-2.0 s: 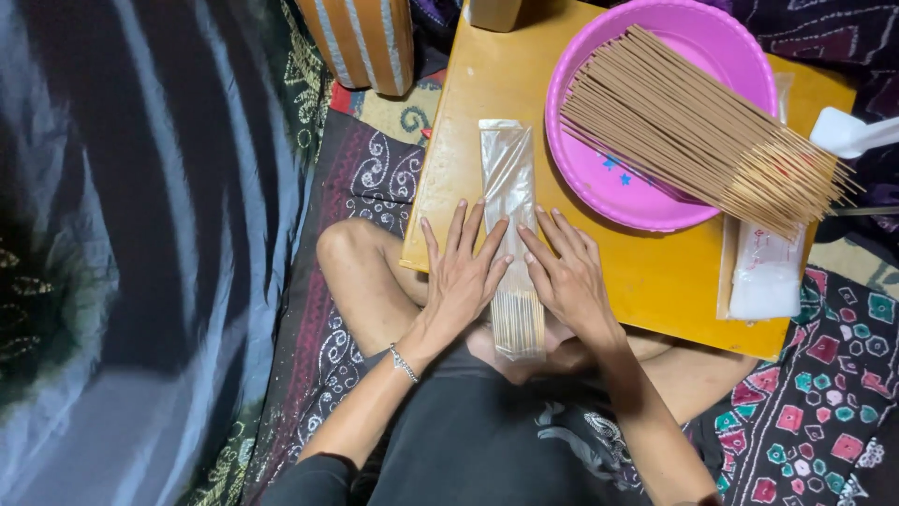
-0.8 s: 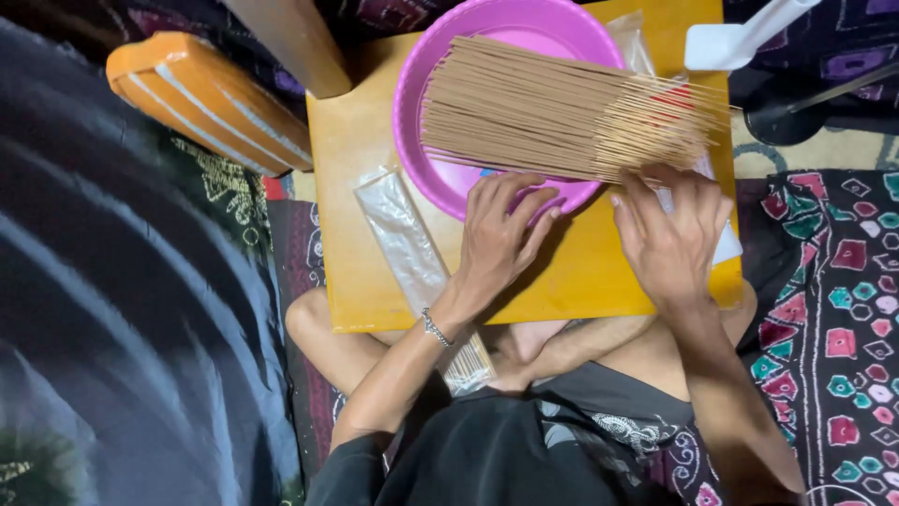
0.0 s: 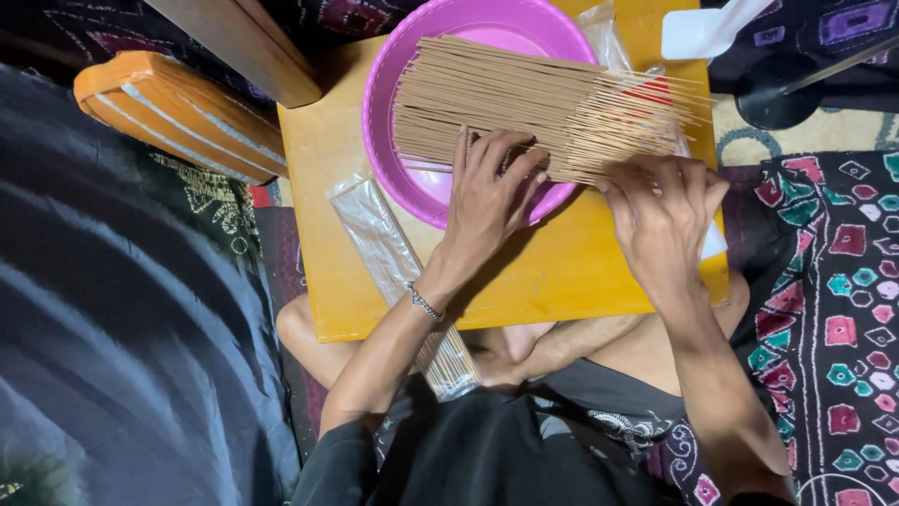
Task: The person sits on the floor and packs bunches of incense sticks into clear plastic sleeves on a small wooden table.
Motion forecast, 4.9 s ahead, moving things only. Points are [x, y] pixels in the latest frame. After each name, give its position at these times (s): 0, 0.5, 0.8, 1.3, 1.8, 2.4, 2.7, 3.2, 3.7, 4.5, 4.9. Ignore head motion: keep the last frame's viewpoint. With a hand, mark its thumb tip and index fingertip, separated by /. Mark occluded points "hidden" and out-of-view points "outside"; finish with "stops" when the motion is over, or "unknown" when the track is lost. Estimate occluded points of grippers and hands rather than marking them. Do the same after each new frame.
clear plastic sleeve of incense sticks: [402, 285] [402, 285] [402, 285] [402, 285] [401, 290] [411, 268] [405, 270] [399, 262] stops
thin brown incense stick: [545, 174] [543, 194] [537, 210] [576, 279] [579, 309] [574, 298] [586, 300] [623, 293] [642, 305] [552, 269] [551, 270]
left hand: [545, 174]/[545, 155] [542, 181]/[541, 155] [541, 224]/[547, 198] [489, 287]/[486, 276] [419, 310]/[419, 296] [437, 299]/[403, 271] [441, 317]/[441, 295] [480, 308]/[458, 266] [488, 294]/[464, 252] [460, 291]/[438, 270] [457, 290]/[434, 268]
right hand: [600, 175]/[607, 174] [622, 184]/[628, 175] [578, 215]/[585, 190] [517, 277]/[529, 266] [507, 305]/[505, 292] [496, 292]/[495, 273] [510, 284]/[505, 268] [543, 273]/[536, 256] [554, 275]/[548, 262] [519, 265]/[505, 267] [517, 263]/[521, 269]

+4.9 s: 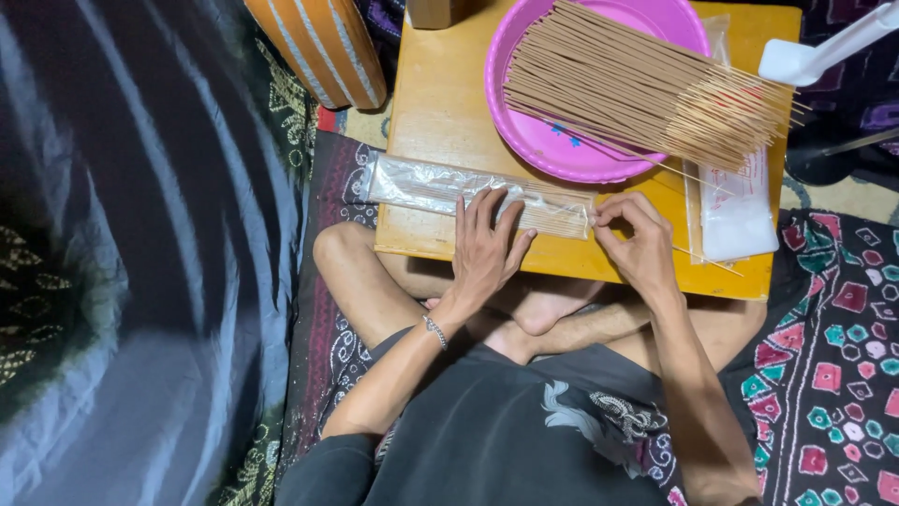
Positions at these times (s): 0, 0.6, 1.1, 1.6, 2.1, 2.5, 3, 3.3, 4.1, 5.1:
thin brown incense stick: [628, 232] [616, 222] [594, 212] [591, 207] [590, 207] [572, 202] [571, 211] [568, 220] [552, 213] [537, 204]
left hand: [536, 228]/[522, 202] [535, 228]/[521, 200] [538, 234]/[524, 204] [535, 234]/[523, 205] [537, 234]/[527, 202] [539, 236]/[528, 204] [539, 240]/[533, 210] [537, 249]/[534, 220] [540, 243]/[531, 218] [542, 242]/[535, 215]
right hand: [595, 222]/[601, 224] [597, 221]/[603, 210] [598, 211]/[600, 207] [623, 216]/[624, 210] [619, 210]/[618, 205] [599, 209]/[599, 202] [625, 224]/[625, 220] [620, 238]/[623, 235] [607, 238]/[609, 224] [627, 240]/[628, 237]

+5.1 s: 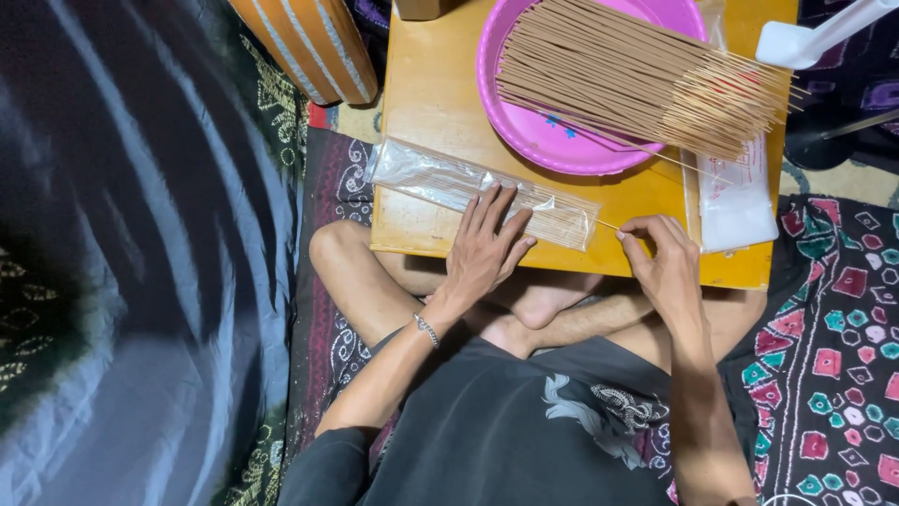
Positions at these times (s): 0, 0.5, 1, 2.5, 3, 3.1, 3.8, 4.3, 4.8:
thin brown incense stick: [531, 198] [508, 195] [494, 191] hidden hidden hidden hidden hidden hidden
left hand: [537, 237]/[529, 210] [533, 235]/[527, 208] [534, 235]/[528, 210] [498, 222]/[482, 197] [484, 207]/[490, 191] [489, 209]/[496, 194] [500, 210]/[495, 190] [505, 213]/[500, 192] [602, 165]/[603, 151]
right hand: [622, 234]/[623, 231] [613, 234]/[614, 226] [607, 229]/[609, 224] [522, 215]/[518, 199] [523, 228]/[518, 213] [521, 224]/[516, 208] [508, 231]/[511, 206] [535, 231]/[537, 218] [667, 169]/[675, 159]

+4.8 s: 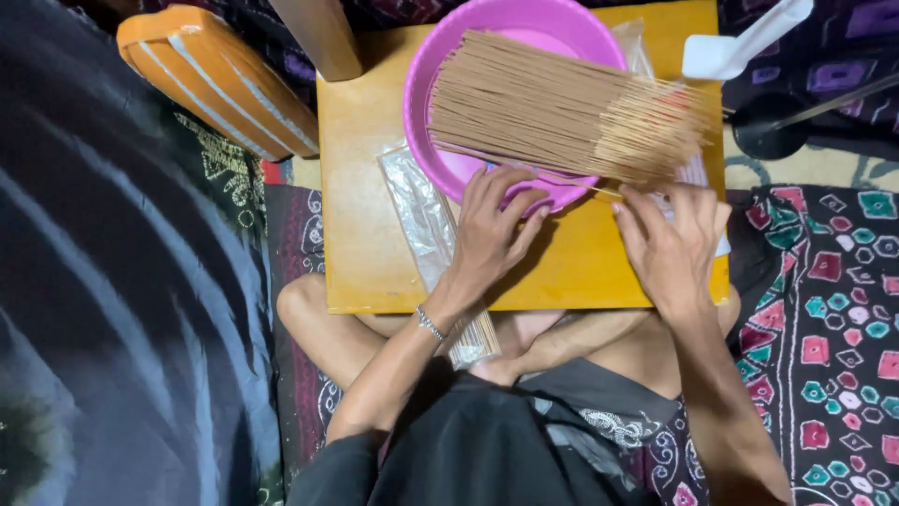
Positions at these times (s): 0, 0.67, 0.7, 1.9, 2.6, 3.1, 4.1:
clear plastic sleeve of incense sticks: [438, 256] [438, 256] [438, 256] [455, 245] [468, 232] [445, 223] [440, 222]
thin brown incense stick: [569, 181] [606, 212] [605, 216] [629, 279] [654, 282] [666, 285] [629, 261]
left hand: [547, 209]/[546, 194] [571, 216]/[577, 198] [572, 221]/[578, 203] [458, 270]/[461, 256] [504, 267]/[474, 224] [495, 257]/[474, 215] [491, 248]/[458, 210]
right hand: [615, 203]/[620, 192] [642, 224]/[655, 200] [630, 229]/[645, 201] [549, 272]/[543, 265] [579, 252]/[570, 244] [585, 247]/[577, 238] [574, 254]/[555, 241]

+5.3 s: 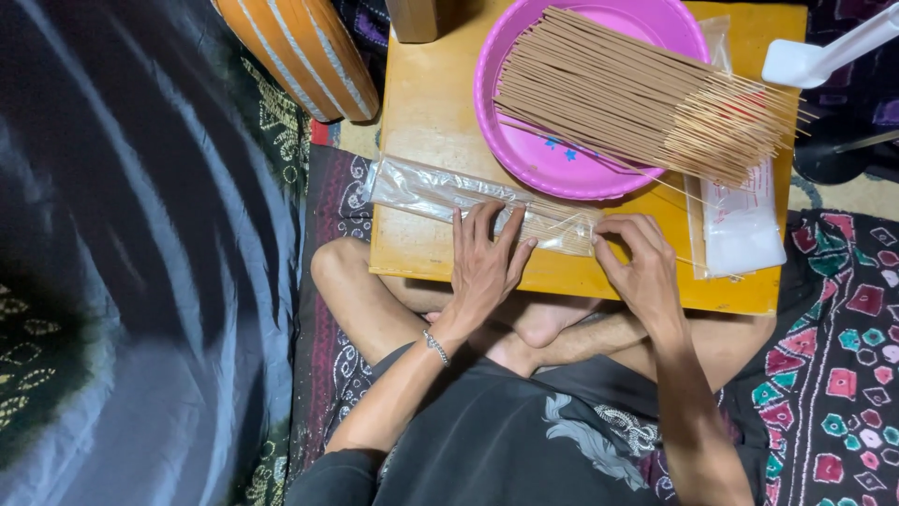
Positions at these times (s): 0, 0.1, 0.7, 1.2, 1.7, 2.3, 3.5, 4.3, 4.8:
clear plastic sleeve of incense sticks: [485, 208] [484, 208] [486, 208] [486, 211] [485, 212] [481, 213] [492, 207] [517, 219] [518, 222]
thin brown incense stick: [607, 236] [604, 235] [599, 233] [588, 236] [559, 228] [525, 220] [503, 211] hidden hidden
left hand: [536, 239]/[524, 208] [537, 238]/[524, 207] [538, 241]/[524, 209] [536, 245]/[524, 211] [539, 248]/[527, 216] [536, 246]/[520, 213] [548, 243]/[529, 209] [563, 263]/[557, 234] [618, 189]/[622, 164]
right hand: [598, 236]/[595, 233] [611, 243]/[614, 234] [603, 241]/[605, 234] [635, 253]/[631, 248] [615, 250]/[608, 238] [605, 241]/[606, 234] [607, 234]/[613, 233] [638, 235]/[641, 235] [666, 188]/[672, 187]

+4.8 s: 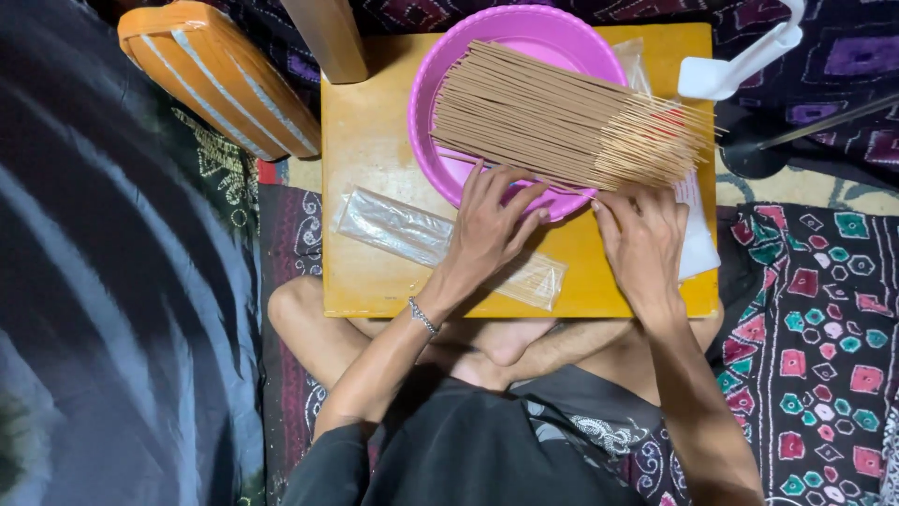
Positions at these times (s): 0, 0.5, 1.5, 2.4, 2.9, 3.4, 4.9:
clear plastic sleeve of incense sticks: [451, 249] [451, 249] [446, 261] [408, 238] [411, 237] [415, 238] [422, 238]
thin brown incense stick: [562, 188] [556, 224] [650, 328] [635, 278] [531, 248] [525, 243] [465, 240]
left hand: [545, 210]/[546, 186] [542, 225]/[541, 222] [483, 288]/[483, 272] [484, 285]/[468, 246] [488, 285]/[475, 246] [494, 286]/[480, 245] [495, 285]/[484, 257]
right hand: [593, 204]/[598, 201] [601, 241]/[606, 227] [566, 284]/[559, 275] [563, 253]/[553, 246] [540, 254]/[530, 255] [533, 249]/[527, 251] [555, 251]/[554, 251]

